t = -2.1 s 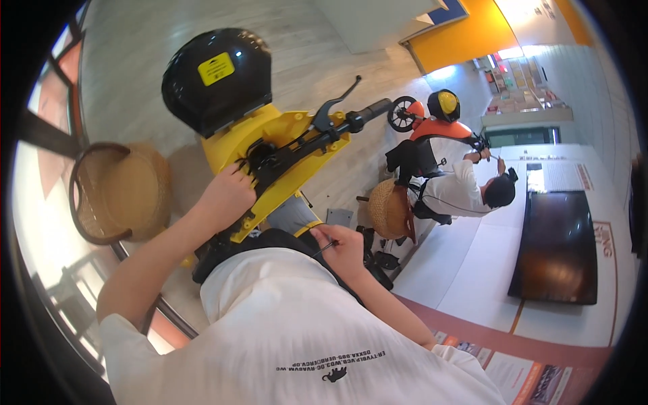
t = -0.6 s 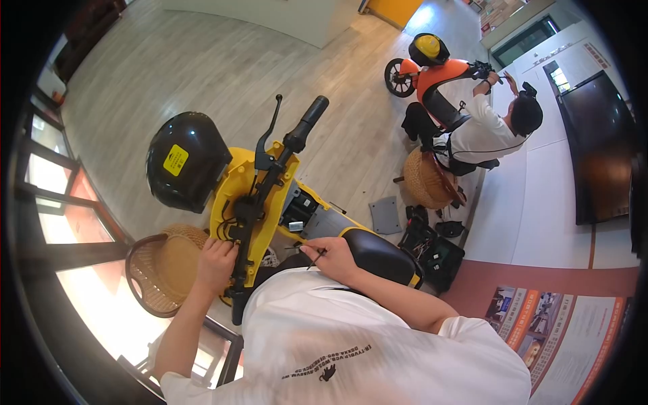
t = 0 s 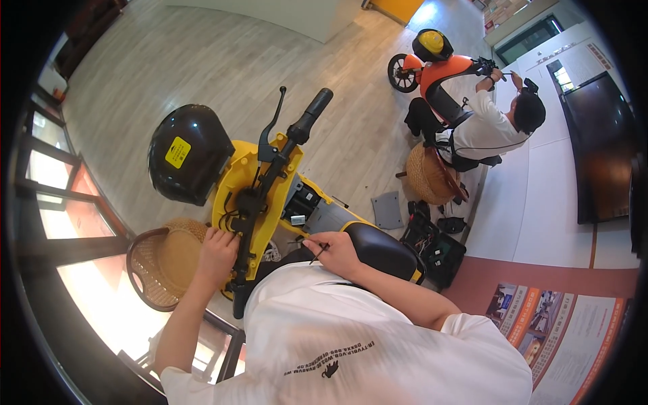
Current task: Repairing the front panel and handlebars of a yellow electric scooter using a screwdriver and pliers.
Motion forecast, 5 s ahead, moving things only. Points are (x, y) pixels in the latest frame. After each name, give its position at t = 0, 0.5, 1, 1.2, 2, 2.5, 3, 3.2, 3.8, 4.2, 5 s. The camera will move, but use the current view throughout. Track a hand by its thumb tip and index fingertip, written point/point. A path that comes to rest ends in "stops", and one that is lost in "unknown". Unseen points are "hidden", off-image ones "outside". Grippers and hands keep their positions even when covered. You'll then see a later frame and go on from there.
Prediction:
black L-shaped hex key: (321, 249) (314, 249) (310, 244) (310, 242) stops

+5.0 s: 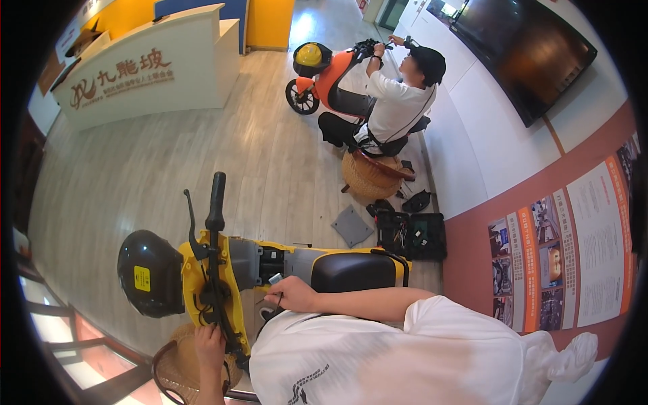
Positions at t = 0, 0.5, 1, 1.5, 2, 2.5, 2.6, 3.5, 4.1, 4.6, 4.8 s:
black L-shaped hex key: (279, 297) (293, 291) (292, 291) (293, 288) (293, 288) (301, 281) (299, 278) (193, 150) hidden hidden hidden
yellow scooter's handlebar assembly: (215, 293) (215, 293) (215, 293) (215, 293) (215, 293) (215, 293) (215, 293) (233, 252) (243, 187) (213, 202) (213, 275)
left hand: (220, 335)/(219, 328) (226, 332)/(221, 327) (225, 332)/(223, 322) (227, 330)/(224, 321) (227, 328)/(224, 328) (212, 359)/(214, 358) (213, 374)/(216, 373) (332, 357)/(331, 353) (305, 335)/(306, 335) (331, 330)/(329, 331) (353, 319)/(354, 319)
right hand: (269, 300)/(270, 297) (278, 295)/(280, 291) (279, 296)/(282, 293) (279, 295)/(282, 291) (280, 295)/(283, 290) (284, 286)/(287, 283) (282, 281)/(286, 278) (196, 148)/(205, 143) (210, 113)/(214, 110) (184, 139)/(181, 132) (203, 158)/(196, 153)

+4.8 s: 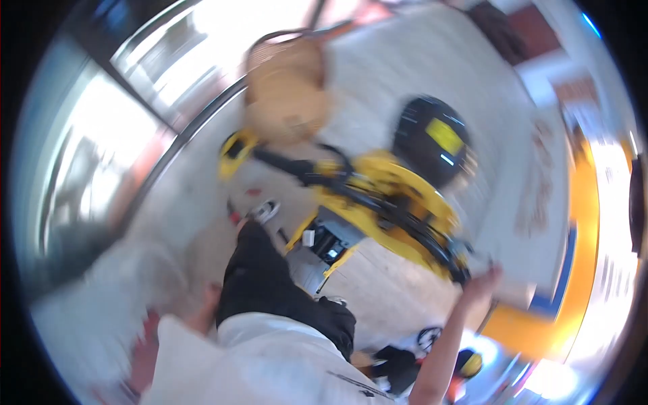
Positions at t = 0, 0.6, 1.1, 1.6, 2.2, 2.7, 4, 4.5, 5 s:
black L-shaped hex key: hidden (473, 308) (462, 287) (439, 266) (425, 267) (421, 237) hidden hidden hidden
yellow scooter's handlebar assembly: (380, 202) (403, 221) (402, 222) (399, 227) (395, 228) (394, 225) (389, 217) stops
left hand: (225, 283)/(224, 282) (304, 222)/(313, 224) (428, 236)/(441, 231) (413, 208)/(423, 207) (416, 211)/(426, 209) (408, 233)/(418, 229) (424, 240)/(423, 237) stops
right hand: (488, 272)/(493, 266) (482, 293)/(480, 293) (465, 268)/(468, 269) (440, 250)/(444, 253) (430, 253)/(432, 263) (424, 253)/(425, 252) (433, 255)/(434, 250) (436, 255)/(437, 250) (438, 250)/(440, 251)

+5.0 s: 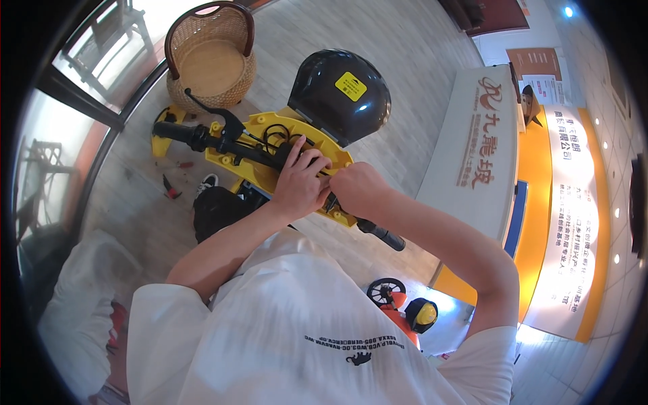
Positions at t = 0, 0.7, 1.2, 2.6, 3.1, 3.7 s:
left hand: (329, 185)/(327, 183) (329, 187)/(331, 181) (330, 186)/(331, 182) (326, 175)/(333, 175) (324, 175)/(324, 172) (317, 163)/(326, 161)
right hand: (344, 195)/(347, 196) (349, 192)/(351, 193) (351, 185)/(354, 180) (335, 177)/(334, 189) (340, 190)/(341, 185) (342, 197)/(338, 187)

